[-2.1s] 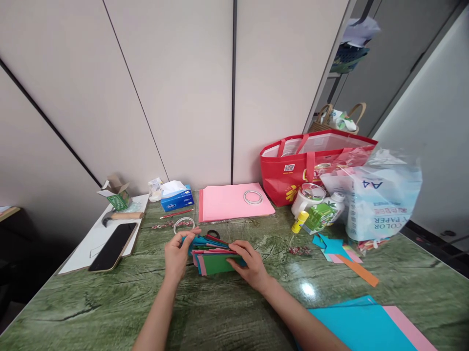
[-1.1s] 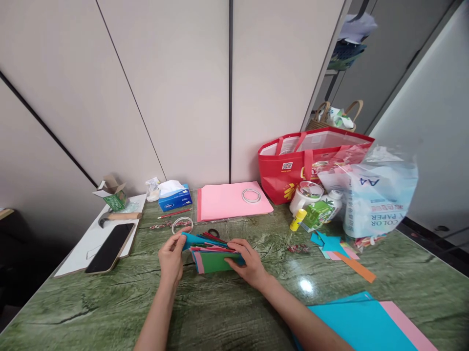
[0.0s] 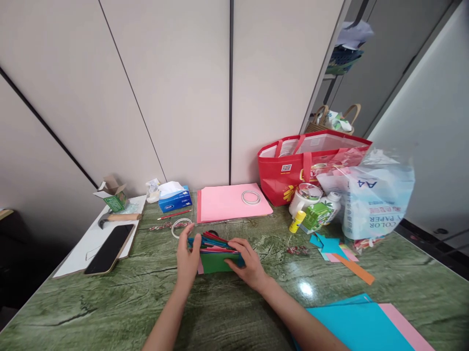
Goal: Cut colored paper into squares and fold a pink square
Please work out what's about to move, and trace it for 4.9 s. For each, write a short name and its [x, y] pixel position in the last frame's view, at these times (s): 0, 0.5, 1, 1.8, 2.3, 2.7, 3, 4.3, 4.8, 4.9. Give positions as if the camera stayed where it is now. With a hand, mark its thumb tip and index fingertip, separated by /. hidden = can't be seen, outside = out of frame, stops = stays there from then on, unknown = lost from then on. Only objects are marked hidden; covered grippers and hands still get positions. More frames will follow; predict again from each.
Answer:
stack of colored paper squares: [216, 256] [222, 259] [217, 259] [215, 257] [217, 255] [221, 256] [219, 255] [217, 255] [222, 256] [227, 256]
left hand: [200, 235]/[198, 225] [219, 243]/[224, 249] [211, 240]/[214, 246] [185, 239]/[191, 229] [194, 239]/[190, 227] [215, 247]/[220, 247] [200, 246]/[201, 247] [207, 240]/[195, 227] [218, 247]/[225, 251] [228, 252]/[235, 257]
right hand: [231, 259]/[229, 244] [230, 260]/[227, 246] [229, 260]/[225, 246] [230, 261]/[228, 246] [231, 261]/[229, 245] [232, 261]/[227, 246] [232, 261]/[229, 247] [223, 265]/[228, 246] stops

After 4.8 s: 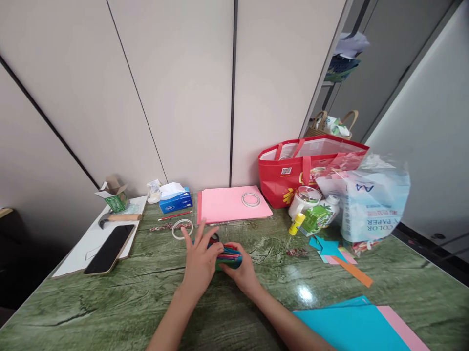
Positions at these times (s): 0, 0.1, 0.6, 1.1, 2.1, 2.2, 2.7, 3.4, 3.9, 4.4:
stack of colored paper squares: [224, 256] [228, 256] [215, 249] [216, 246] [214, 252] [214, 252] [213, 253] [198, 239] [170, 248] [196, 262]
left hand: [219, 247]/[227, 251] [229, 252]/[236, 257] [193, 243]/[195, 229] [206, 236]/[198, 229] [204, 237]/[203, 234] [201, 237]/[201, 236] [199, 237]/[200, 238] [189, 234]/[185, 231] [159, 245]/[154, 245] [185, 254]/[192, 252]
right hand: [222, 265]/[225, 247] [222, 263]/[224, 249] [221, 253]/[228, 240] [216, 260]/[233, 230] [225, 236]/[224, 233] [226, 234]/[223, 236] [223, 234]/[221, 238] [243, 230]/[244, 225] [233, 259]/[236, 246] [211, 264]/[212, 263]

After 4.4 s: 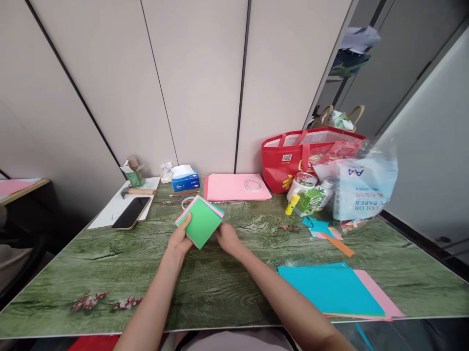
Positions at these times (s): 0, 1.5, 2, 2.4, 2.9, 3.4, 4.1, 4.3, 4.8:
stack of colored paper squares: [201, 222] [191, 203] [173, 200] [181, 200] [219, 221] [230, 232] [221, 221] stops
black-handled scissors: hidden hidden hidden hidden hidden [229, 200] [251, 196] stops
left hand: [192, 215]/[198, 215] [182, 197]/[185, 195] [161, 194]/[164, 192] [172, 195]/[174, 192] [212, 210]/[213, 210] [227, 218]/[228, 213] [222, 222]/[219, 216] [217, 222]/[206, 206] [217, 220]/[211, 210]

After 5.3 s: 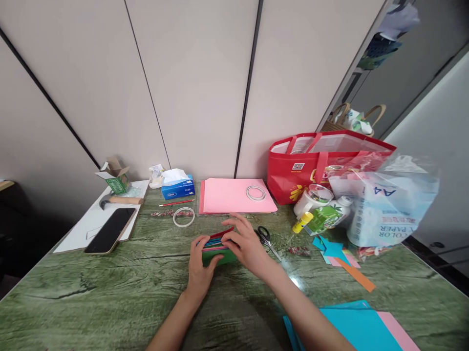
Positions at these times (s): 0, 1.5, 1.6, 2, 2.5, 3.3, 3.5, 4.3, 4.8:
stack of colored paper squares: [218, 250] [221, 252] [221, 253] [203, 252] [187, 244] [186, 242] [189, 243] [188, 240] [200, 236]
pink paper square: hidden [223, 239] [225, 238] [237, 228] [215, 244] [211, 243] [215, 244] [214, 242] [221, 248]
black-handled scissors: [267, 241] [267, 241] [267, 241] [267, 241] [267, 241] [260, 243] [267, 245] [246, 252] [248, 268]
left hand: [217, 253]/[209, 238] [216, 252]/[209, 241] [215, 251]/[209, 240] [198, 236]/[191, 231] [208, 239]/[211, 238] [212, 244]/[213, 246] [216, 246]/[216, 249] [216, 244]/[216, 253] [221, 249]/[221, 258]
right hand: [228, 239]/[224, 242] [231, 238]/[227, 232] [235, 233]/[233, 229] [253, 218]/[260, 212] [234, 237]/[228, 229] [259, 247]/[257, 247] [266, 248]/[268, 245] [253, 262]/[239, 242] [235, 274]/[237, 262]

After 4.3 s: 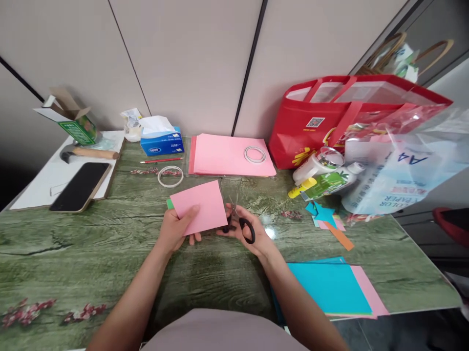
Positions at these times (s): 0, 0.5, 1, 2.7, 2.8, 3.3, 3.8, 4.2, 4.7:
stack of colored paper squares: [171, 204] [184, 199] [186, 199] [170, 226] [168, 225] [190, 226] [190, 206] [186, 203] [220, 215]
pink paper square: [200, 207] [207, 213] [210, 216] [198, 254] [200, 252] [195, 205] [197, 221] [192, 218] [222, 218]
black-handled scissors: [237, 220] [237, 235] [237, 236] [266, 215] [265, 215] [269, 220] stops
left hand: [201, 209]/[202, 218] [208, 215]/[208, 223] [211, 217]/[209, 226] [202, 260]/[198, 256] [203, 258]/[199, 255] [165, 210]/[147, 196] [186, 215]/[175, 201] [185, 214]/[170, 199] [208, 216]/[202, 202]
right hand: [244, 230]/[230, 208] [222, 240]/[225, 227] [221, 240]/[227, 227] [263, 220]/[263, 211] [259, 220]/[259, 212] [209, 209]/[210, 206] unknown

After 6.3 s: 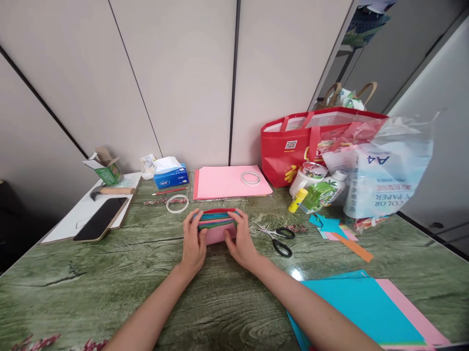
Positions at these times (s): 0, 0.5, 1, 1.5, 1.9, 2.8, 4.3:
stack of colored paper squares: [218, 223] [217, 226] [218, 225] [218, 225] [213, 220] [213, 221] [210, 211]
pink paper square: [218, 234] [219, 232] [220, 219] [219, 221] [214, 218] [213, 215] [222, 224]
left hand: [206, 230]/[204, 213] [206, 225]/[200, 216] [205, 222]/[198, 207] [214, 237]/[208, 217] [211, 233]/[206, 215] [210, 233]/[208, 217] [210, 233]/[215, 232]
right hand: [229, 231]/[228, 213] [229, 226]/[239, 204] [229, 224]/[231, 212] [219, 240]/[229, 212] [223, 233]/[224, 210] [241, 231]/[238, 217] [228, 230]/[227, 214]

